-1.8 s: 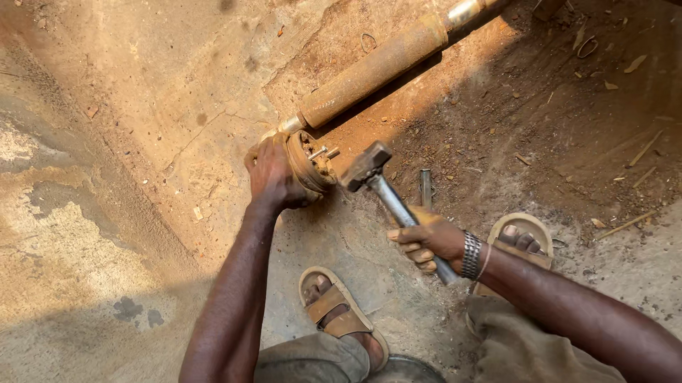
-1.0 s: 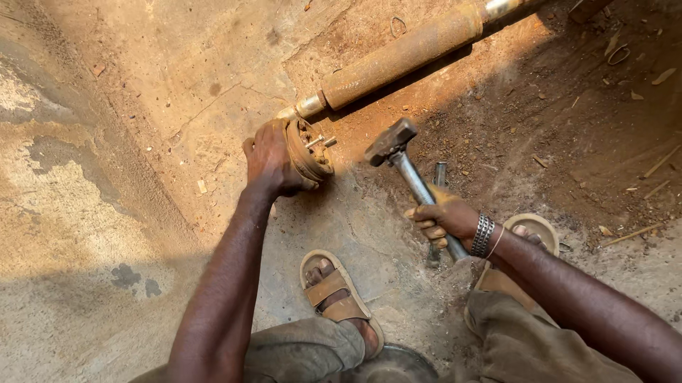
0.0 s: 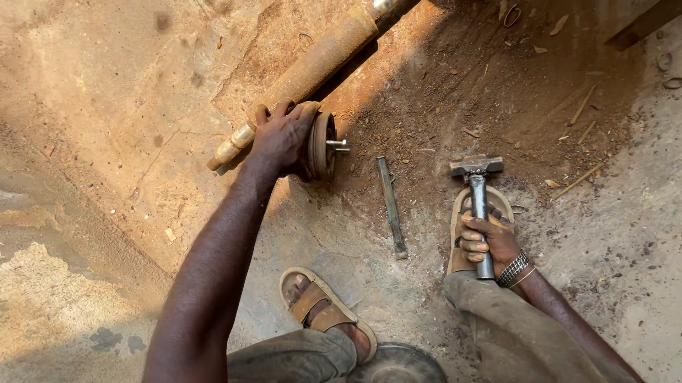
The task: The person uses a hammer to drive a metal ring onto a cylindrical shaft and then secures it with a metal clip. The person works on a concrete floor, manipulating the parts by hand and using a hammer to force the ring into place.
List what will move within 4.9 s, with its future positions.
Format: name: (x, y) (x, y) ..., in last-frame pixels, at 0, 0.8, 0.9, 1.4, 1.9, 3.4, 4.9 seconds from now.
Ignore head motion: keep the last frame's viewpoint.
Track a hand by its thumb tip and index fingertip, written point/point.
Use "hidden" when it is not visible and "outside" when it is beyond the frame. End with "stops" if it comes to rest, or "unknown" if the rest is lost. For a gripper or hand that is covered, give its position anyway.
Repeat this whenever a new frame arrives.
steel-handled hammer: (478, 200) (660, 80) (433, 141) outside (391, 165) (351, 165) (379, 139)
rusty round housing with bolts: (308, 146) (311, 152) (303, 156) (302, 135) (290, 147) (272, 154) (246, 163)
left hand: (312, 163)/(320, 104) (297, 148)/(302, 113) (296, 147)/(299, 113) (316, 164)/(294, 100) (302, 165)/(276, 109) (266, 160)/(246, 115) (270, 193)/(221, 133)
right hand: (469, 219)/(466, 219) (523, 154)/(559, 141) (393, 161)/(409, 156) (614, 90)/(610, 104) (391, 185)/(394, 183) (354, 189)/(353, 185) (381, 167)/(381, 164)

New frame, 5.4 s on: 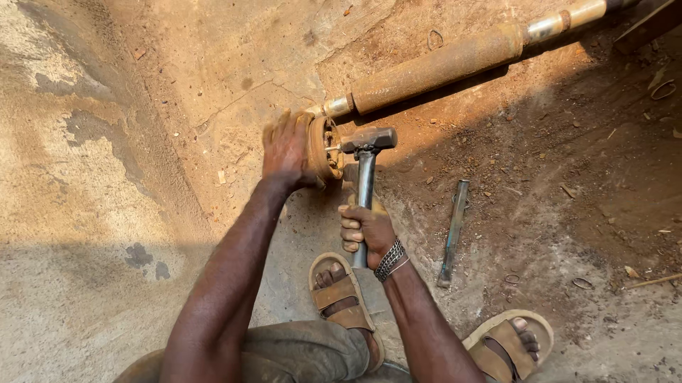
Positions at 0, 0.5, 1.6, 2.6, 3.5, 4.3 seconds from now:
steel-handled hammer: (365, 181) hidden (492, 189) (488, 190) (491, 183) (676, 262)
rusty round housing with bolts: (313, 150) (309, 146) (348, 151) (343, 144) (380, 143) (373, 145)
left hand: (325, 179)/(308, 109) (323, 182)/(296, 112) (351, 175)/(356, 118) (372, 158)/(350, 111) (395, 179)/(401, 105) (375, 144)/(391, 110)
right hand: (385, 195)/(386, 192) (618, 166)/(623, 167) (466, 209)/(470, 208) (463, 211)/(466, 207) (482, 185)/(480, 182) outside

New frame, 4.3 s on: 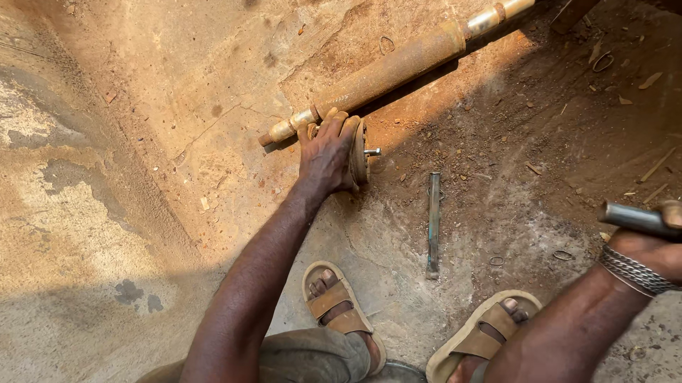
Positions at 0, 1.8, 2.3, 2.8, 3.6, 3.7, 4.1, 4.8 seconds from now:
steel-handled hammer: (641, 219) (512, 166) (359, 194) (405, 184) (475, 168) (479, 168) (476, 172) (486, 176)
rusty round housing with bolts: (343, 154) (314, 157) (301, 156) (300, 163) (309, 163) (324, 158) (344, 158) (333, 181)
left hand: (345, 154)/(354, 119) (325, 196)/(308, 123) (323, 197)/(298, 124) (317, 202)/(291, 133) (327, 200)/(308, 128) (336, 200)/(325, 128) (352, 180)/(360, 123) (350, 167)/(323, 128)
right hand: outside (508, 193)/(504, 190) (359, 208)/(358, 203) unknown

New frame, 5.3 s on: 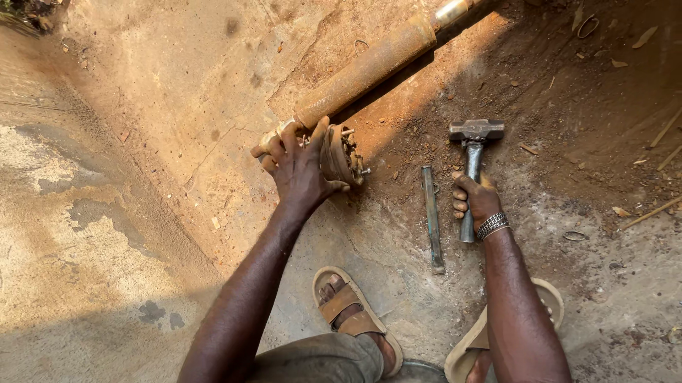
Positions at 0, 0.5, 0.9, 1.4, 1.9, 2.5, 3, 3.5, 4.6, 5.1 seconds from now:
steel-handled hammer: (473, 166) (453, 165) (506, 153) (386, 192) (463, 186) (618, 173) (497, 156) (356, 193) (431, 183) (522, 148)
rusty round housing with bolts: (327, 159) (343, 167) (338, 168) (328, 170) (331, 167) (311, 166) (304, 169) (299, 168) (298, 168) (285, 170)
thin C-shaped metal ring clip: hidden hidden hidden hidden hidden hidden (233, 165) hidden (242, 203) (242, 203)
left hand: (348, 193)/(323, 128) (359, 207)/(336, 135) (359, 207)/(334, 138) (352, 209)/(324, 138) (350, 206)/(326, 136) (335, 210)/(307, 139) (324, 206)/(292, 141) (324, 206)/(287, 143) (316, 198)/(282, 152) (309, 202)/(271, 152)
right hand: (457, 176)/(460, 177) (426, 182)/(434, 175) (501, 176)/(493, 171) (383, 203)/(382, 198) unknown

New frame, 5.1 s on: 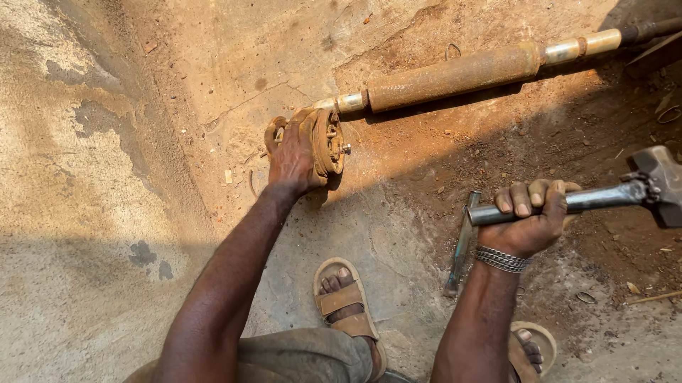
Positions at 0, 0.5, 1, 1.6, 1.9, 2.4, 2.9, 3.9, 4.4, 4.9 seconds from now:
steel-handled hammer: (591, 199) (510, 174) (385, 177) (524, 214) (529, 226) (533, 234) (531, 231) (521, 225) (522, 220) (523, 203)
rusty round housing with bolts: (313, 144) (311, 141) (300, 142) (295, 144) (346, 179) (423, 142) (423, 140) (414, 149) (417, 154) (426, 149)
left hand: (327, 184)/(305, 121) (327, 188)/(304, 115) (324, 183)/(293, 116) (323, 160)/(305, 126) (385, 192)/(388, 158) (428, 161)/(427, 105) (424, 179)/(423, 110) (445, 181)/(410, 141) (428, 195)/(439, 123) (420, 167)/(429, 111)
right hand: (544, 177)/(547, 177) (482, 186)/(484, 185) (374, 201)/(381, 196) (516, 244)/(537, 222) (516, 256)/(548, 228) (525, 274)/(558, 242) (520, 272)/(551, 238) (508, 269)/(534, 237) (509, 254)/(540, 223) (500, 222)/(498, 213)

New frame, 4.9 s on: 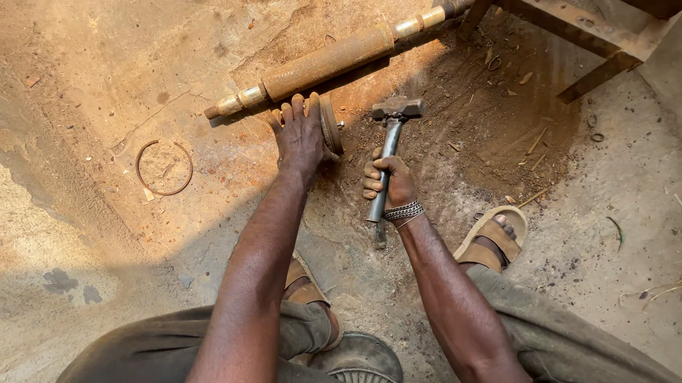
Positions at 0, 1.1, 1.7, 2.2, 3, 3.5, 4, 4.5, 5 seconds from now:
steel-handled hammer: (390, 144) (432, 147) (369, 157) (496, 153) (403, 130) (514, 116) (361, 145) (443, 148) (467, 122)
rusty round housing with bolts: (315, 128) (310, 133) (296, 132) (294, 137) (288, 132) (281, 132) (275, 142) (269, 136) (263, 141)
left hand: (316, 145)/(308, 95) (332, 165)/(306, 103) (313, 164)/(295, 104) (318, 167)/(290, 106) (311, 168)/(280, 106) (308, 161)/(271, 102) (299, 175)/(265, 113) (296, 174)/(263, 106) (286, 178)/(256, 109)
right hand: (380, 163)/(377, 158) (429, 163)/(427, 164) (369, 176)/(367, 172) (461, 145)/(453, 149) (386, 135)/(389, 139) (488, 108)/(490, 110) (354, 163)/(354, 159) (402, 149)/(406, 148) (432, 136)/(436, 135)

